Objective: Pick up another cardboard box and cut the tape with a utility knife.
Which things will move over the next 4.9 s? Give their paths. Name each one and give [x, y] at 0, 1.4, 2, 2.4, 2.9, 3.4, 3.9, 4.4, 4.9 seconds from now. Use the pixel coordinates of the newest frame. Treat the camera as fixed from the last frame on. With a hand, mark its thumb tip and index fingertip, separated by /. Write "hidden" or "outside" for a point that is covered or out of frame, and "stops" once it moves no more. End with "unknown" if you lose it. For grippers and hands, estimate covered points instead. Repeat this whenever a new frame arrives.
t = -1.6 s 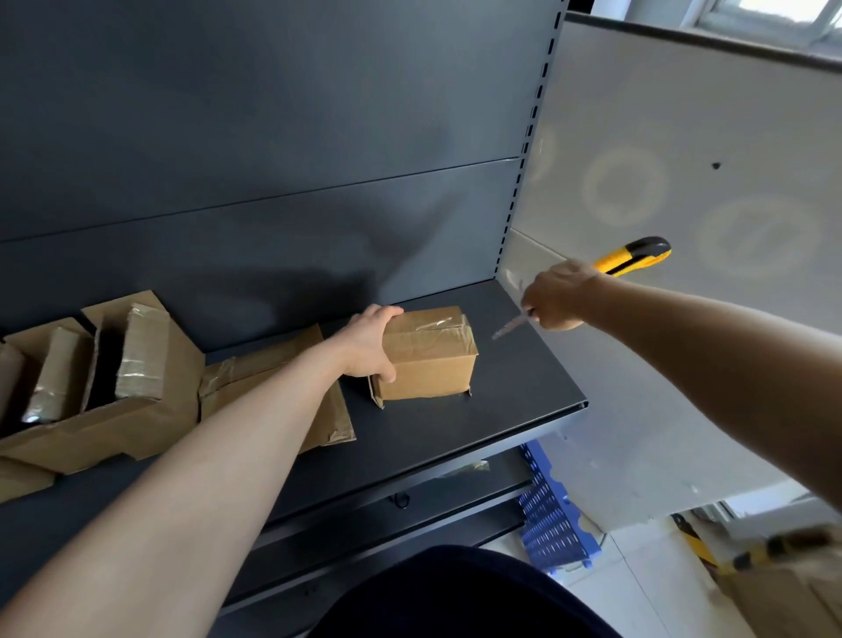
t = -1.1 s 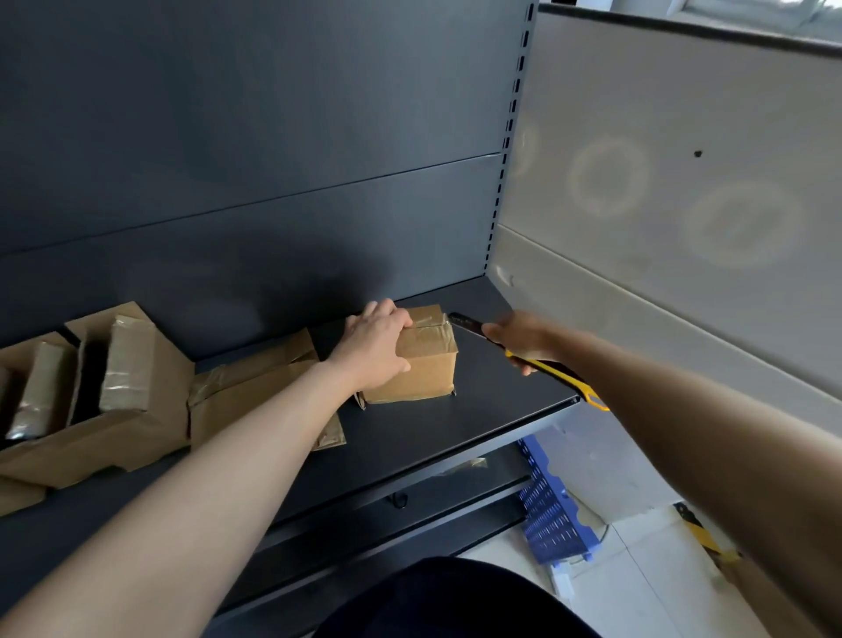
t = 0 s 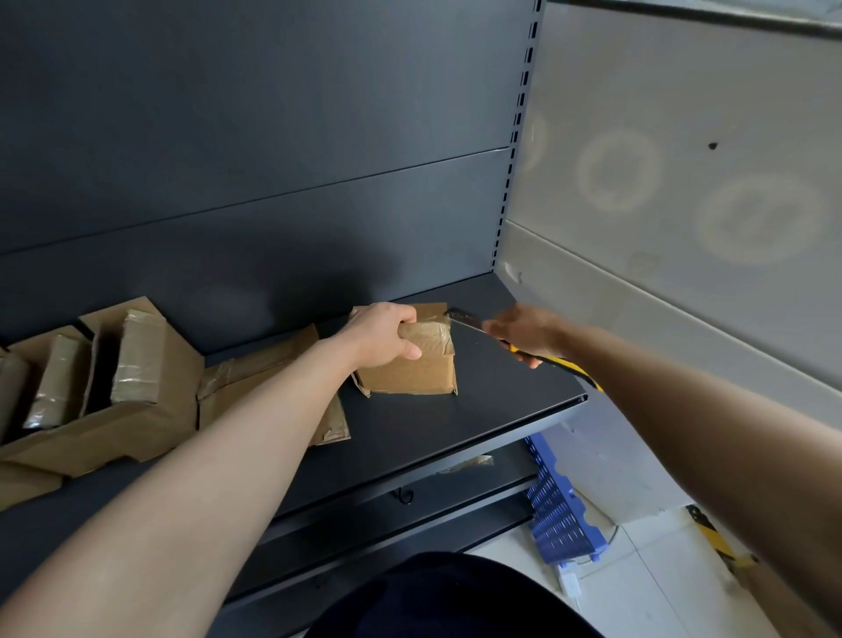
yellow and black utility knife: [539, 355] [528, 360] [525, 352] [515, 358] [542, 350] [502, 387] [486, 365] [479, 366] [479, 366]
small taped cardboard box: [407, 351] [402, 345] [398, 351] [397, 352] [396, 353] [395, 353] [384, 357] stops
left hand: [422, 350]/[412, 338] [422, 310]/[410, 327] [407, 323]/[410, 299] [403, 321]/[411, 301] [400, 318]/[409, 303] [395, 326]/[381, 316] [369, 345]/[340, 343] [354, 344]/[339, 333] [318, 329]/[320, 327]
right hand: [486, 321]/[503, 348] [477, 344]/[510, 370] [474, 342]/[485, 357] [473, 341]/[487, 356] [508, 325]/[516, 342] [483, 349]/[481, 345] [443, 301]/[455, 313] [381, 319]/[391, 326] [383, 316]/[388, 322]

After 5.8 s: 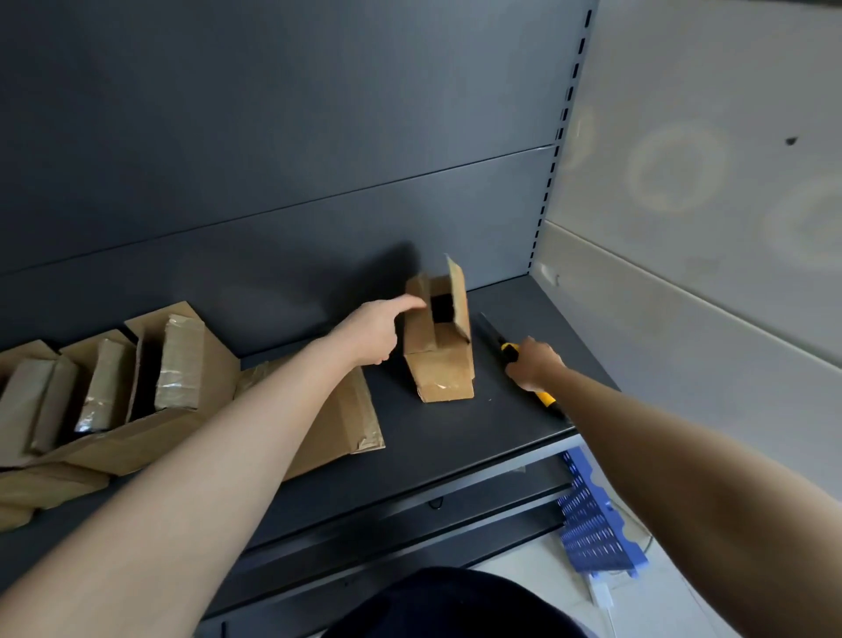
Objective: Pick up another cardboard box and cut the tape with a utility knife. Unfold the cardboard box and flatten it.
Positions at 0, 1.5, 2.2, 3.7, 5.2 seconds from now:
yellow and black utility knife: [526, 372] [570, 371] [582, 401] [507, 371] [507, 371]
small taped cardboard box: [439, 339] [455, 341] [426, 335] [404, 346] [393, 339]
left hand: [379, 326]/[423, 303] [458, 327]/[465, 325] [439, 319]/[448, 314] [386, 340]/[356, 326] [301, 309]/[314, 315]
right hand: [516, 367]/[526, 353] [526, 350]/[550, 378] [552, 372]/[562, 377] [446, 333]/[432, 318] [426, 326]/[439, 329]

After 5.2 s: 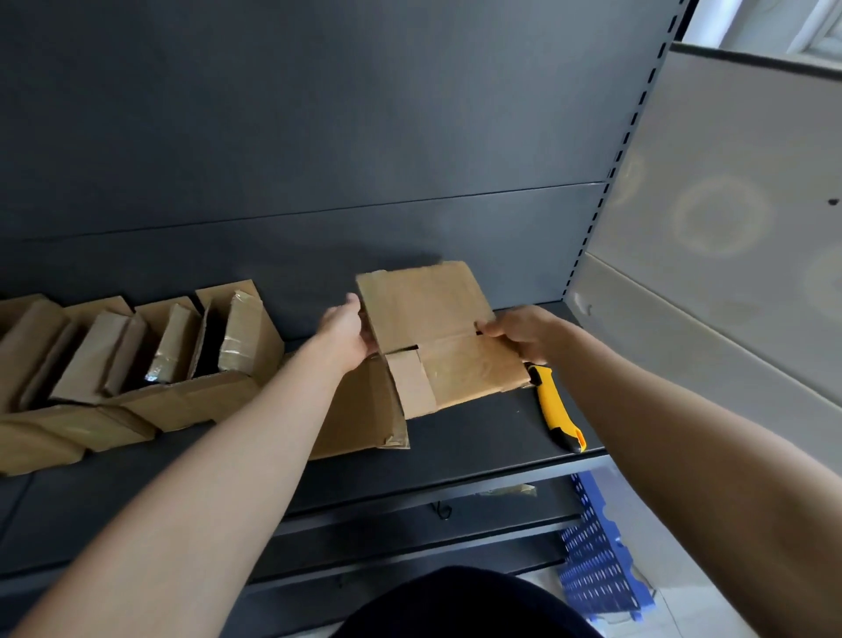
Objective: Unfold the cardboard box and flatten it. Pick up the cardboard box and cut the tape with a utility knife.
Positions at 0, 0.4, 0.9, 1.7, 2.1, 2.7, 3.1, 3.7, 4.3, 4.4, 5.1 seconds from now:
yellow and black utility knife: [549, 396] [549, 396] [549, 396] [552, 335] [481, 353] [320, 379] [340, 391] [374, 409] [356, 408] [341, 392] [280, 334]
small taped cardboard box: [437, 338] [360, 378] [361, 387] [493, 365] [513, 355] stops
flattened brown cardboard: [353, 408] [353, 408] [303, 446] [432, 408] [439, 340] stops
taped cardboard box with open flaps: [237, 347] [237, 347] [237, 347] [237, 347] [237, 347] [230, 350] [290, 352] [318, 400] [308, 389] [307, 390] [299, 401]
left hand: [360, 298]/[369, 306] [327, 358]/[297, 371] [341, 403]/[295, 387] [472, 384]/[422, 360] [372, 343]/[362, 327] [235, 352]/[219, 339] [218, 347]/[216, 326] [273, 357]/[283, 383] [279, 432]/[273, 339] [273, 429]/[271, 340] [256, 430]/[268, 350]
right hand: [471, 330]/[479, 336] [391, 365]/[402, 369] [440, 353]/[446, 364] [538, 340]/[556, 329] [456, 346]/[464, 345] [327, 363]/[337, 360] [338, 325]/[347, 353] [335, 362]/[362, 373] [358, 355]/[375, 377] [345, 348]/[365, 354] [271, 353]/[294, 348]

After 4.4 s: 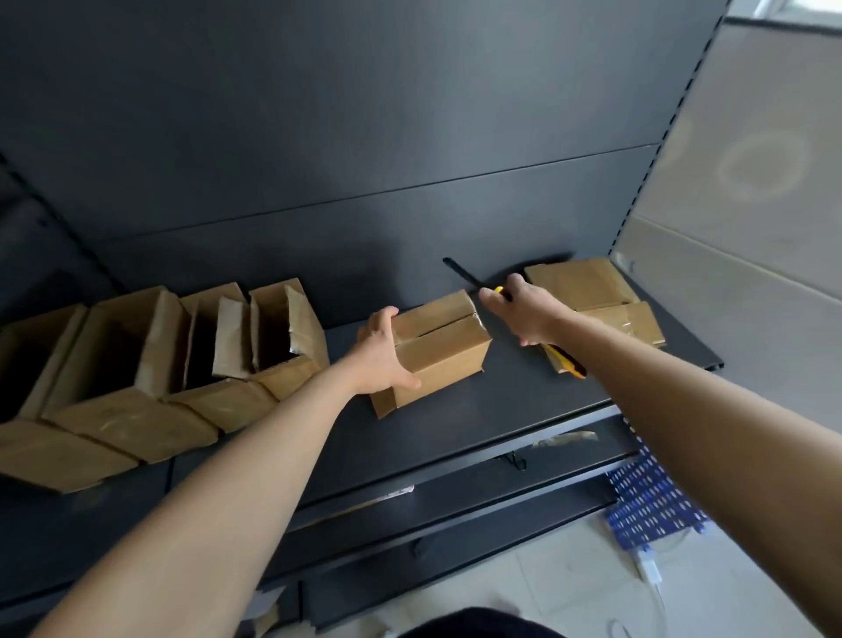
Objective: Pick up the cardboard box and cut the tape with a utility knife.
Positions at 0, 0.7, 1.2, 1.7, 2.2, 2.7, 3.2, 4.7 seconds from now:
yellow and black utility knife: [529, 324] [487, 275] [498, 286] [581, 276] [472, 357] [478, 361] [468, 327] [501, 388]
taped cardboard box with open flaps: [430, 350] [427, 360] [427, 360] [395, 360] [405, 366] [400, 371] [416, 376] [393, 384]
left hand: [422, 382]/[399, 306] [408, 384]/[397, 315] [403, 389]/[398, 322] [361, 394]/[366, 324] [359, 355]/[349, 306] [410, 373]/[377, 327] [418, 393]/[382, 330] [373, 410]/[394, 356]
right hand: [485, 300]/[498, 305] [428, 309]/[436, 305] [452, 312]/[451, 315] [516, 303]/[513, 296] [420, 341]/[442, 347] [431, 340]/[444, 348] [431, 313]/[451, 320] [466, 352]/[481, 346]

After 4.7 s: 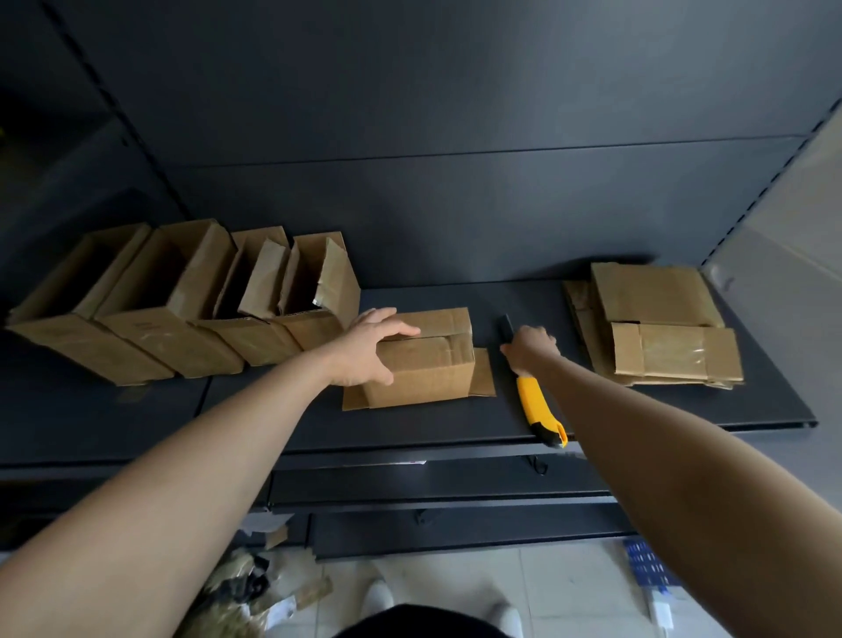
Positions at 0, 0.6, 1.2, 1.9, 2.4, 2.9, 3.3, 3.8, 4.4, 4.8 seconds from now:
yellow and black utility knife: [529, 388] [526, 392] [526, 392] [526, 392] [528, 396] [541, 359] [527, 345] [572, 355] [565, 351] [565, 354]
taped cardboard box with open flaps: [417, 358] [417, 363] [417, 365] [419, 372] [435, 371] [447, 368] [453, 371] [433, 346] [438, 356] [439, 359]
left hand: [388, 379]/[421, 330] [408, 360]/[402, 324] [386, 351]/[361, 333] [382, 346]/[368, 331] [427, 318]/[366, 309] [481, 359]/[415, 311] [466, 366]/[473, 309] [424, 351]/[447, 313] [441, 371]/[460, 340] [433, 376]/[458, 349]
right hand: [502, 342]/[521, 338] [431, 338]/[435, 306] [427, 328]/[442, 325] [424, 344]/[439, 318] [494, 378]/[527, 362] [521, 332]/[516, 341] [488, 321]/[498, 331] [517, 309]/[542, 352] [518, 340]/[555, 358] [514, 344]/[552, 359]

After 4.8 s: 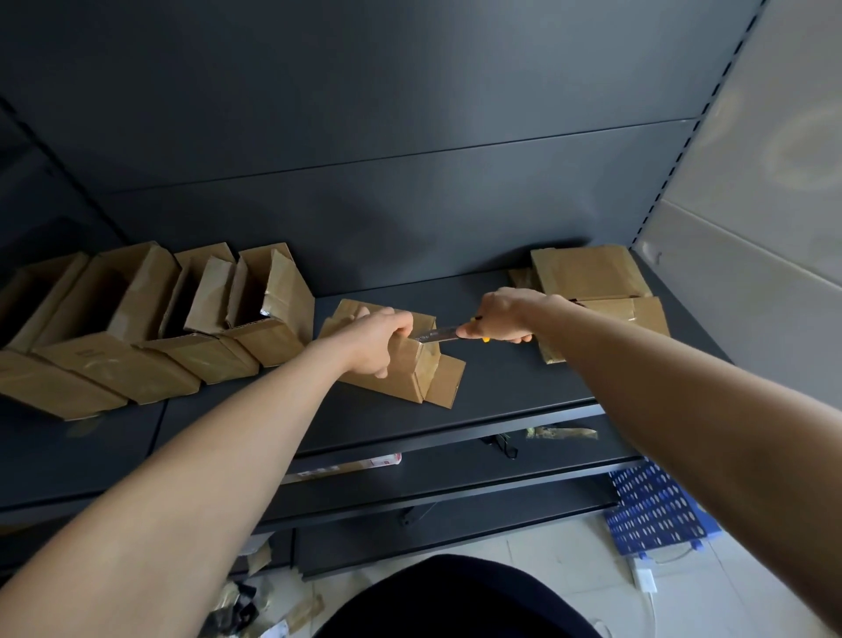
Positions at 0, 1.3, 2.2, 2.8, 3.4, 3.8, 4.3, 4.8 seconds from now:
yellow and black utility knife: [497, 332] [503, 324] [531, 313] [484, 364] [480, 363] [480, 363] [480, 363] [479, 354]
taped cardboard box with open flaps: [388, 353] [376, 332] [369, 356] [377, 349] [391, 349] [386, 361] [365, 364] [367, 367]
left hand: [384, 370]/[405, 342] [388, 312]/[383, 295] [365, 317]/[377, 319] [343, 303]/[325, 298] [355, 325]/[326, 319] unknown
right hand: [457, 330]/[493, 341] [452, 330]/[463, 317] [480, 314]/[495, 308] [465, 351]/[485, 342] [389, 327]/[383, 299] [379, 327]/[378, 305] [377, 321]/[388, 335] [454, 352]/[488, 327]

